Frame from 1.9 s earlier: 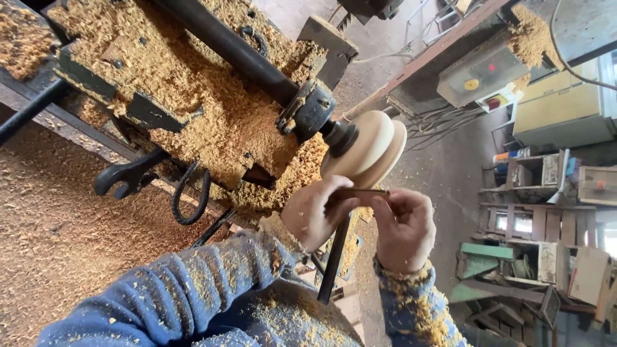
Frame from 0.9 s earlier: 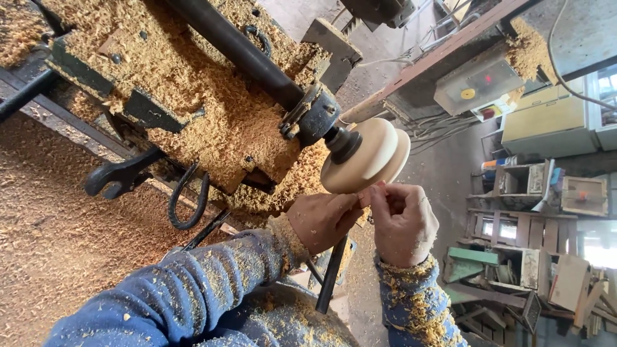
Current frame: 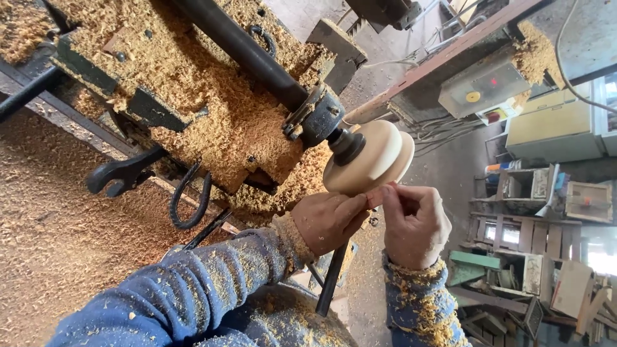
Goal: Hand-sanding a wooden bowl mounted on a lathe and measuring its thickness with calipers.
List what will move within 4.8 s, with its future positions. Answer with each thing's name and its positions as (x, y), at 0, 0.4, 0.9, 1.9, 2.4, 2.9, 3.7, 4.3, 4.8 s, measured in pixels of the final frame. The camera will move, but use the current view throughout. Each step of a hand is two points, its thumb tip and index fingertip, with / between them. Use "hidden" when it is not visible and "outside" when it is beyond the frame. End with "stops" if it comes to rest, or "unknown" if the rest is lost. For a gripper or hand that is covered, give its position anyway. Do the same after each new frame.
folded sandpaper strip: (376, 197) (389, 200) (382, 197) (399, 210) (409, 200) (400, 200) (401, 287) (388, 273) hidden
T-shaped metal tool rest: (334, 270) (334, 270) (334, 270) (334, 270) (334, 270) (334, 270) (334, 270) (334, 270) (357, 222)
left hand: (366, 208)/(365, 201) (369, 214)/(378, 202) (369, 210)/(372, 200) (409, 228)/(419, 230) (402, 206)/(406, 199) (399, 218)/(398, 217) (396, 316)/(408, 287) (395, 297)/(398, 274) (366, 293)/(348, 261)
right hand: (388, 185)/(399, 191) (405, 189)/(413, 194) (396, 182)/(407, 187) (391, 201)/(391, 192) (407, 201)/(415, 201) (401, 196)/(404, 193) (422, 299)/(403, 271) (382, 277)/(374, 271) (338, 317)/(340, 318)

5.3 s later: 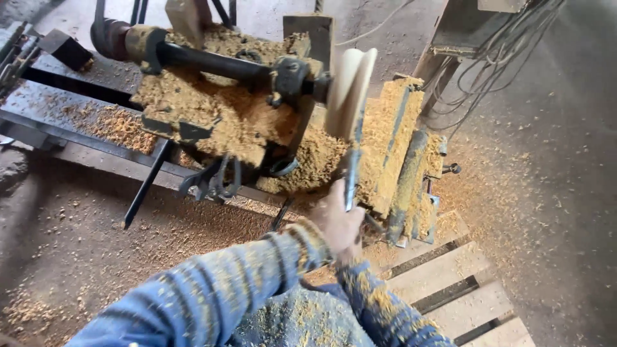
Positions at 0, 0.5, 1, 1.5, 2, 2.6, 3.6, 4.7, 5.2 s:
T-shaped metal tool rest: (354, 159) (351, 174) (349, 164) (354, 146) (360, 153) (358, 156) (360, 157) (359, 158) (354, 156)
coil-spring shock absorber lever: (352, 233) (334, 277) (360, 248) (385, 214) (400, 218) (371, 230) (344, 241) (335, 240) (346, 262)
left hand: (357, 208)/(348, 186) (348, 217)/(342, 198) (348, 217)/(337, 181) (323, 206)/(332, 185) (302, 159)/(300, 157) (301, 137)/(293, 143) (301, 136)/(295, 140) (298, 139)/(296, 143) (308, 222)/(328, 228)
right hand: (341, 241)/(342, 225) (348, 252)/(347, 238) (356, 285)/(371, 247) (406, 268)/(406, 235) (422, 253)/(414, 230) (377, 271)/(381, 250) (332, 272)/(342, 255) (331, 264)/(327, 267) (361, 285)/(348, 276)

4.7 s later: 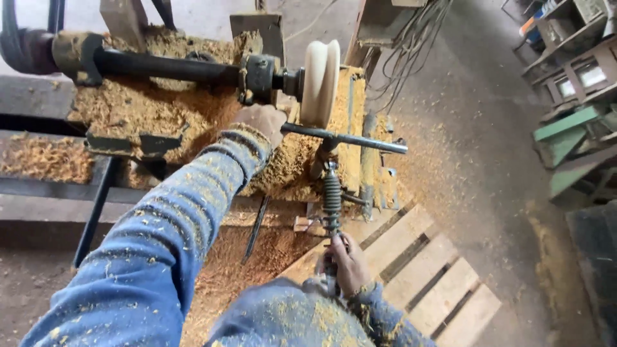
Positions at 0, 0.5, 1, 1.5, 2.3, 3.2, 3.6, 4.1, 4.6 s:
T-shaped metal tool rest: (337, 138) (332, 136) (332, 136) (338, 130) (325, 169) (329, 200) (324, 202) stops
coil-spring shock absorber lever: (332, 217) (346, 235) (362, 226) (345, 211) (345, 252) (343, 304) (346, 312) (319, 239) (319, 239)
left hand: (276, 129)/(274, 134) (310, 203)/(331, 203) (391, 216)/(384, 197) (389, 204)/(358, 185) (354, 242)/(308, 210) (405, 314)/(399, 294) (393, 320)/(375, 307) (383, 336)/(372, 330) (509, 181)/(487, 190)
right hand: (333, 239)/(328, 244) (365, 249)/(349, 246) (372, 200)/(364, 188) (292, 201)/(286, 188) (283, 207)/(276, 196) (336, 269)/(338, 265) (396, 274)/(390, 269) (446, 248)/(421, 223) (505, 201)/(493, 158)

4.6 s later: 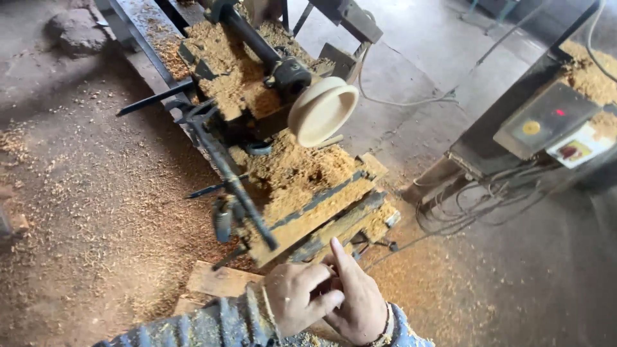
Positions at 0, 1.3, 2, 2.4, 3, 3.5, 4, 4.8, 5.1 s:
folded sandpaper strip: hidden (356, 142) (319, 133) (306, 128) (302, 128) (290, 123) (294, 125) (291, 124) (290, 121)
left hand: (343, 287)/(328, 283) (353, 134)/(355, 148) (317, 140)/(309, 142) (309, 130)/(301, 133) (303, 131)/(298, 136) (284, 121)/(277, 118) (291, 126)/(285, 122) (288, 121)/(280, 117) (290, 117)/(282, 114)
right hand: (319, 297)/(336, 242) (367, 139)/(358, 143) (328, 132)/(322, 122) (311, 120)/(310, 115) (306, 120)/(313, 118) (300, 126)/(310, 131) (303, 128)/(311, 133) (297, 136)/(306, 139) (300, 130)/(310, 135)

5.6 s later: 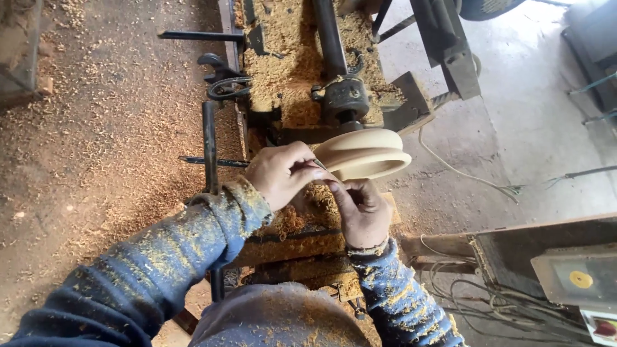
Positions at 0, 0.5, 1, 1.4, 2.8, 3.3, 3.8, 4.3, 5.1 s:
folded sandpaper strip: (326, 172) (358, 163) (389, 157) (388, 161) (330, 188) (326, 188) (319, 189) (324, 213) hidden
left hand: (323, 169)/(314, 164) (352, 148)/(350, 136) (384, 137)/(379, 135) (387, 137)/(378, 134) (330, 209)/(341, 201) (327, 203)/(336, 200) (308, 198)/(310, 209) (323, 232)/(321, 234) (309, 250)/(300, 246)
right hand: (334, 182)/(341, 186) (367, 170)/(370, 180) (400, 154)/(400, 169) (399, 158)/(400, 169) (333, 197)/(336, 178) (326, 203)/(328, 174) (309, 227)/(324, 183) (336, 220)/(331, 200) (342, 195)/(340, 178)

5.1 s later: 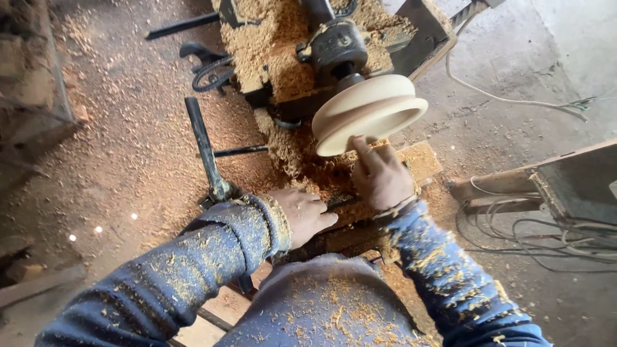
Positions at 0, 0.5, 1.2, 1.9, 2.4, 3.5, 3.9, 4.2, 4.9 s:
folded sandpaper strip: hidden hidden hidden (332, 198) (358, 176) (365, 173) (362, 172) (349, 160) (340, 154)
left hand: (332, 225)/(324, 222) (324, 223)/(318, 222) (308, 226)/(312, 223) (339, 216)/(324, 201) (353, 190)/(352, 196) (365, 180)/(359, 188) (368, 185)/(359, 189) (356, 172)/(357, 186) (346, 163)/(353, 180)
right hand: (357, 160)/(351, 142) (349, 163)/(345, 145) (348, 156)/(349, 140) (356, 202)/(341, 193) (370, 175)/(371, 160) (368, 173)/(366, 161) (374, 173)/(365, 160) (356, 173)/(350, 149) (357, 181)/(346, 142)

